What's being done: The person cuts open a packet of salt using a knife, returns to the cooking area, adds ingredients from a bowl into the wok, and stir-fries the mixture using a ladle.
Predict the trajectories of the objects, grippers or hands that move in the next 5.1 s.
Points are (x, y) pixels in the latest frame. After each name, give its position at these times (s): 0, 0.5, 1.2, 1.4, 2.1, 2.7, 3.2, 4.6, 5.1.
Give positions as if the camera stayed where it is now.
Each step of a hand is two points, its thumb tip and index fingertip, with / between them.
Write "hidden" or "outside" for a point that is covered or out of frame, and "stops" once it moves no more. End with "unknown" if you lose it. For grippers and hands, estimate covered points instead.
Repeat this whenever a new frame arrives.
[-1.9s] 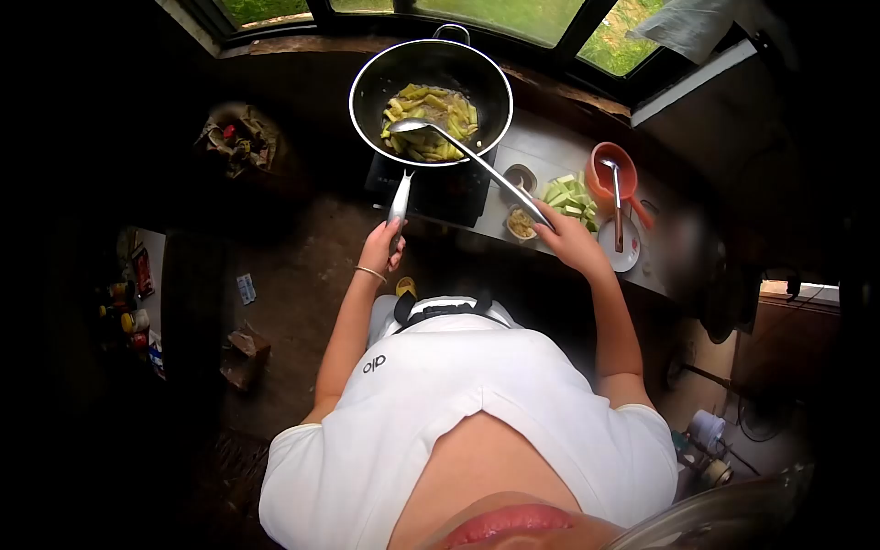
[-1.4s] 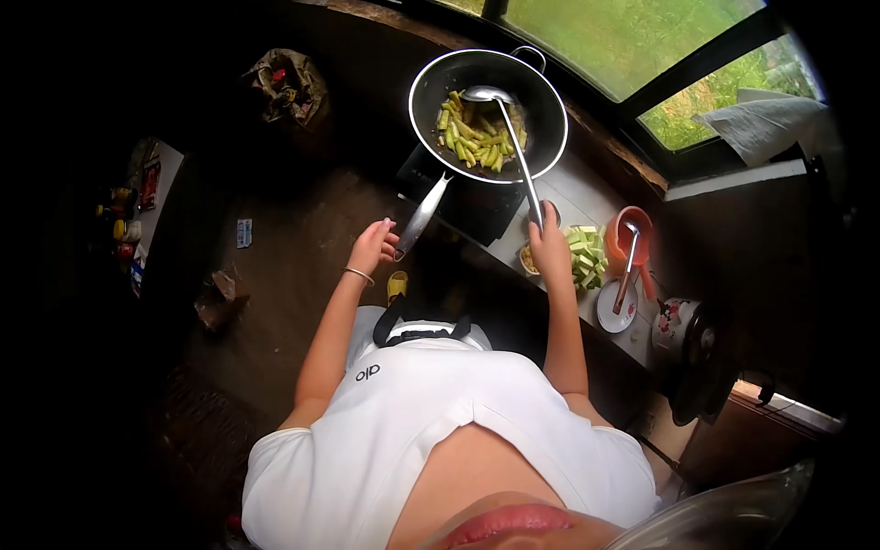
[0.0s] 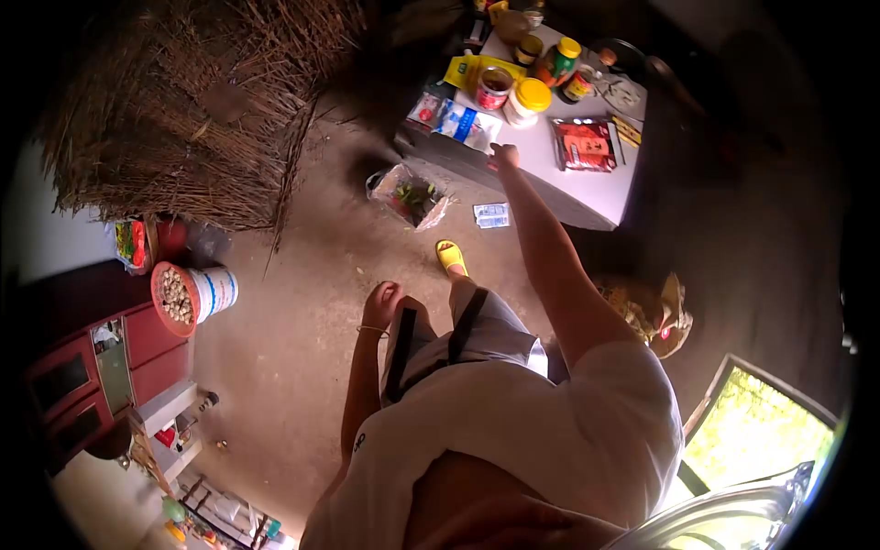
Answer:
white and blue salt packet: (469, 126) (456, 122) (226, 381) (197, 433) (189, 486) (174, 501) (159, 477) (155, 453) (155, 454)
left hand: (397, 285)/(396, 284) (394, 291)/(398, 293) (216, 410)/(199, 401) (201, 442)/(199, 425) (189, 486)/(194, 482) (175, 501)/(173, 500) (160, 482)/(160, 480) (152, 450)/(149, 447) (152, 450)/(148, 446)
right hand: (487, 139)/(491, 144) (460, 123)/(467, 134) (211, 378)/(216, 379) (171, 432)/(180, 432) (176, 482)/(169, 482) (167, 499)/(166, 499) (150, 468)/(151, 465) (149, 456)/(147, 452) (151, 454)/(148, 450)

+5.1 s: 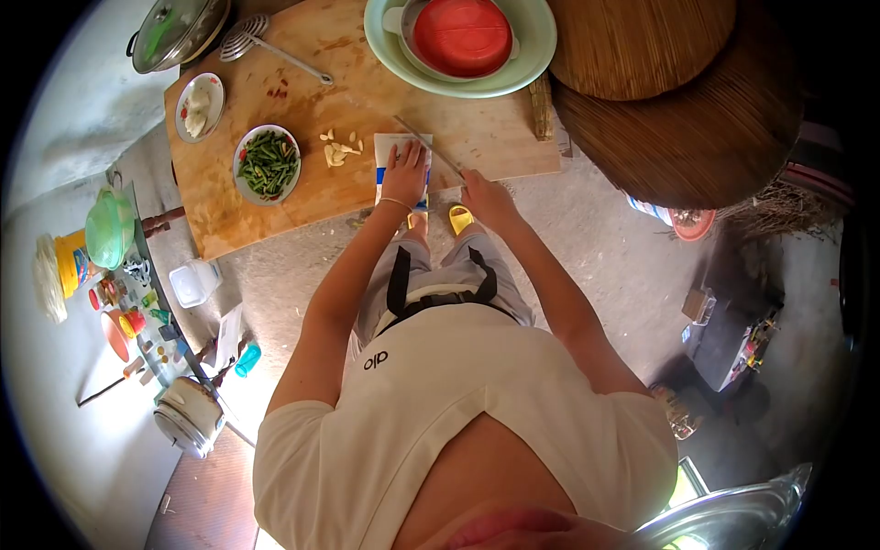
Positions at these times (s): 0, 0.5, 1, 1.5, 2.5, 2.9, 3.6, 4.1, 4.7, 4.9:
white and blue salt packet: (403, 170) (404, 171) (402, 169) (398, 169) (391, 168) (409, 172) (402, 178) (411, 195) (633, 332) (666, 397)
cleaver with wooden handle: (429, 147) (428, 145) (418, 137) (403, 125) (388, 121) (425, 106) (459, 121) stops
left hand: (426, 164)/(422, 143) (426, 163)/(423, 143) (428, 165)/(424, 141) (427, 163)/(420, 140) (427, 164)/(423, 144) (414, 145)/(405, 129) (409, 146)/(403, 137) (418, 182)/(421, 172) (624, 328)/(631, 330) (666, 389)/(670, 390)
right hand: (463, 187)/(466, 170) (458, 183)/(465, 171) (433, 153)/(439, 148) (427, 144)/(436, 142) (404, 137)/(411, 134) (463, 142)/(463, 126) (437, 145)/(441, 133) (462, 144)/(451, 147) (639, 366)/(647, 363) (634, 403)/(650, 389)

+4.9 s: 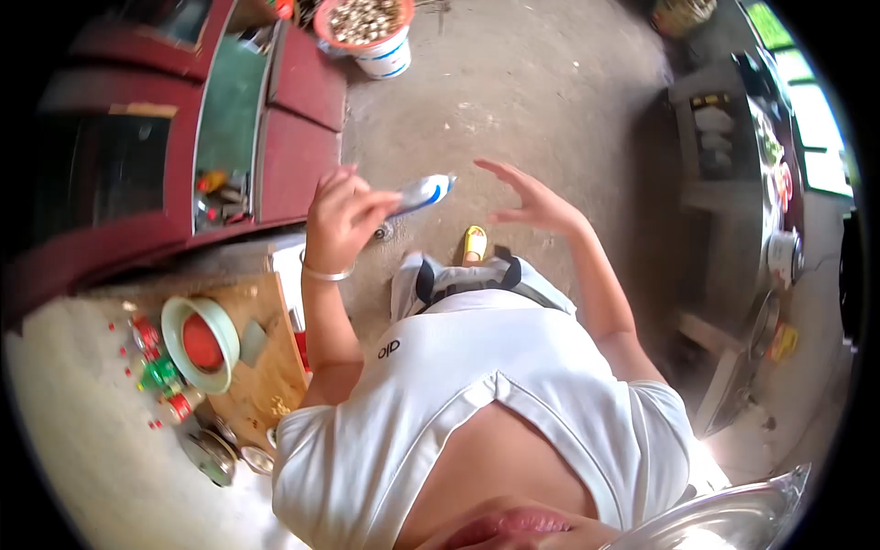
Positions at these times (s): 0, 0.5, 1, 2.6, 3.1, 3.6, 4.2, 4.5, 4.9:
long steel ladle: hidden hidden hidden (793, 95) (792, 92) (788, 88) (783, 89) (779, 78) hidden
white and blue salt packet: (419, 195) (621, 10) (714, 5) (781, 62) hidden hidden hidden hidden hidden
left hand: (388, 212)/(388, 206) outside outside/(697, 11) (775, 56)/(775, 57) (774, 47)/(775, 53) (766, 39)/(771, 47) (753, 24)/(759, 32) (743, 13)/(749, 19) outside
right hand: (495, 205)/(491, 157) (612, 38)/(607, 28) (699, 5)/(705, 8) (779, 93)/(776, 96) (780, 90)/(777, 92) (780, 88)/(779, 95) (775, 97)/(780, 103) (781, 92)/(786, 98) outside

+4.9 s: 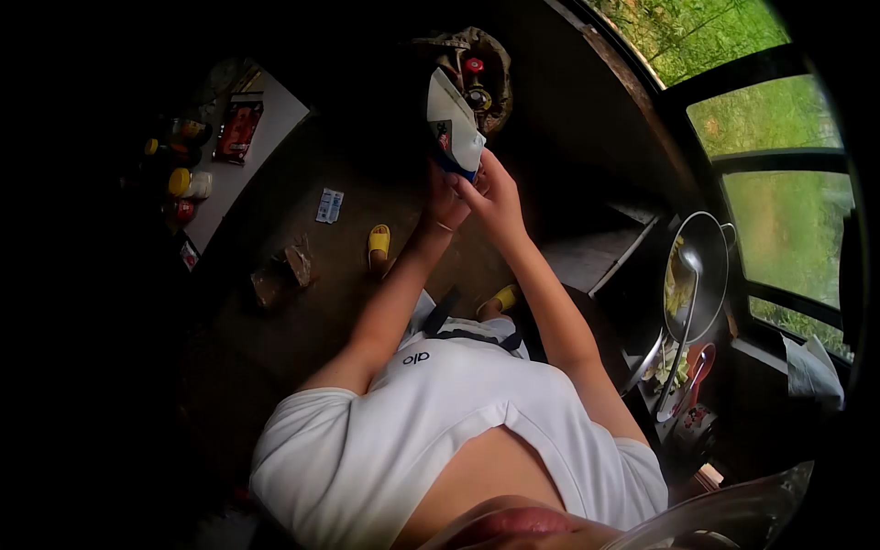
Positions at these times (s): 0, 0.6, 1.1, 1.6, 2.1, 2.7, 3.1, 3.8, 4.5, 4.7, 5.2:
long steel ladle: (689, 309) hidden hidden (709, 356) (705, 358) (717, 394) (712, 387) (706, 390) (702, 388) (706, 389) (706, 403)
white and blue salt packet: (454, 126) (230, 151) (244, 152) stops
cooked green vegetable piece: hidden hidden hidden hidden hidden hidden hidden hidden (694, 321) (700, 323) (722, 342)
left hand: (431, 146)/(458, 135) (235, 165)/(235, 167) (248, 163)/(235, 162) (510, 233)/(510, 230) (643, 380)/(636, 376) (646, 378)/(638, 380) (646, 379)/(637, 380) (644, 379)/(638, 378) (644, 379)/(638, 377) (643, 379)/(638, 379) (634, 384)/(630, 372)
right hand: (455, 169)/(465, 137) (231, 148)/(232, 150) (274, 166)/(277, 169) (684, 401)/(700, 406) (668, 394)/(683, 386) (677, 436)/(683, 422) (675, 429)/(680, 415) (672, 431)/(675, 417) (669, 433)/(671, 416) (668, 438)/(670, 420) (651, 448)/(656, 432)

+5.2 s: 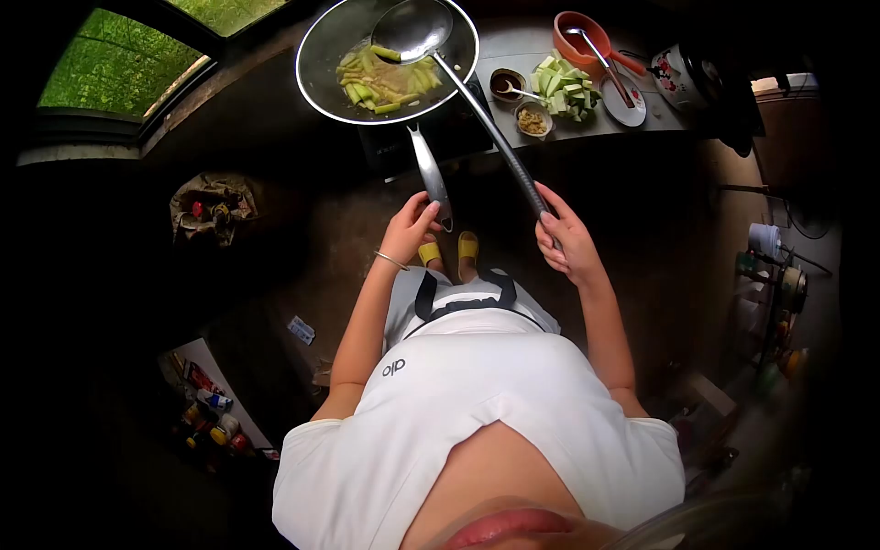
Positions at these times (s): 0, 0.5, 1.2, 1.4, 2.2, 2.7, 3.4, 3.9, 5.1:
long steel ladle: (470, 99) (482, 96) (496, 114) (535, 123) (656, 144) (694, 156) (656, 133) (651, 132) (645, 125)
cooked green vegetable piece: (385, 52) (411, 44) (438, 52) (487, 53) (633, 91) (678, 113) (621, 91) (617, 91) (610, 85)
left hand: (433, 201)/(432, 192) (405, 191)/(409, 191) (421, 196)/(426, 197) (452, 207)/(456, 208) (591, 249)/(587, 254) (662, 231)/(658, 234) (615, 222)/(613, 225) (607, 218)/(605, 221) (610, 200)/(606, 200)
right hand: (544, 213)/(533, 185) (531, 224)/(532, 192) (541, 239)/(538, 210) (567, 259)/(564, 229) unknown

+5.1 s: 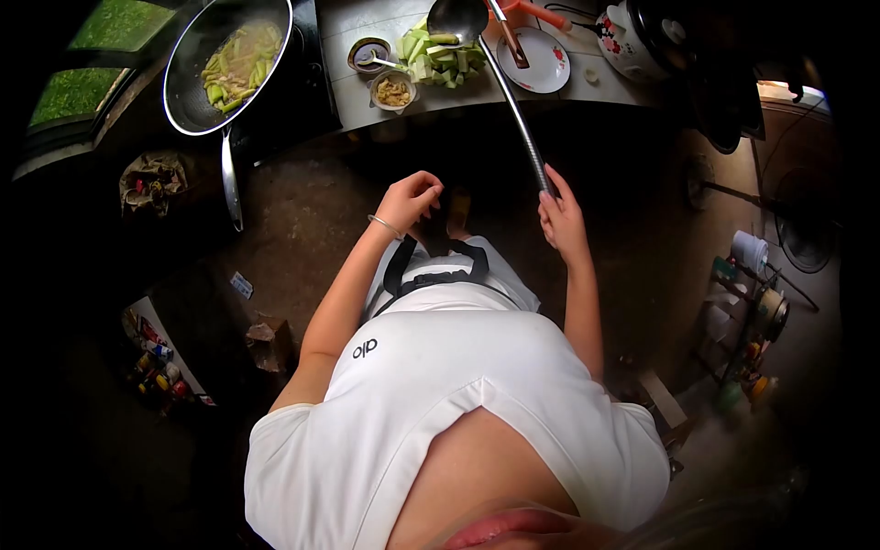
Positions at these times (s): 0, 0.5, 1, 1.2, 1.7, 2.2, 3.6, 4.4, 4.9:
long steel ladle: (503, 85) (506, 84) (507, 80) (510, 80) (500, 85) (426, 73) (399, 73) (404, 71) (429, 67)
cooked green vegetable piece: (443, 39) (450, 39) (451, 35) (452, 31) (439, 35) (369, 49) (352, 58) stops
left hand: (437, 186)/(438, 186) (427, 151)/(427, 151) (435, 149)/(435, 149) (434, 146)/(434, 146) (419, 92)/(419, 95) (414, 164)/(414, 165) (413, 160)/(414, 161) (414, 166)/(416, 168) (414, 170)/(416, 172)
right hand: (541, 191)/(545, 164) (542, 191)/(547, 165) (543, 190)/(549, 162) (546, 189)/(550, 163) (543, 198)/(543, 171) (482, 158)/(479, 134) (470, 151)/(462, 124) (475, 156)/(468, 126) (482, 158)/(484, 133)

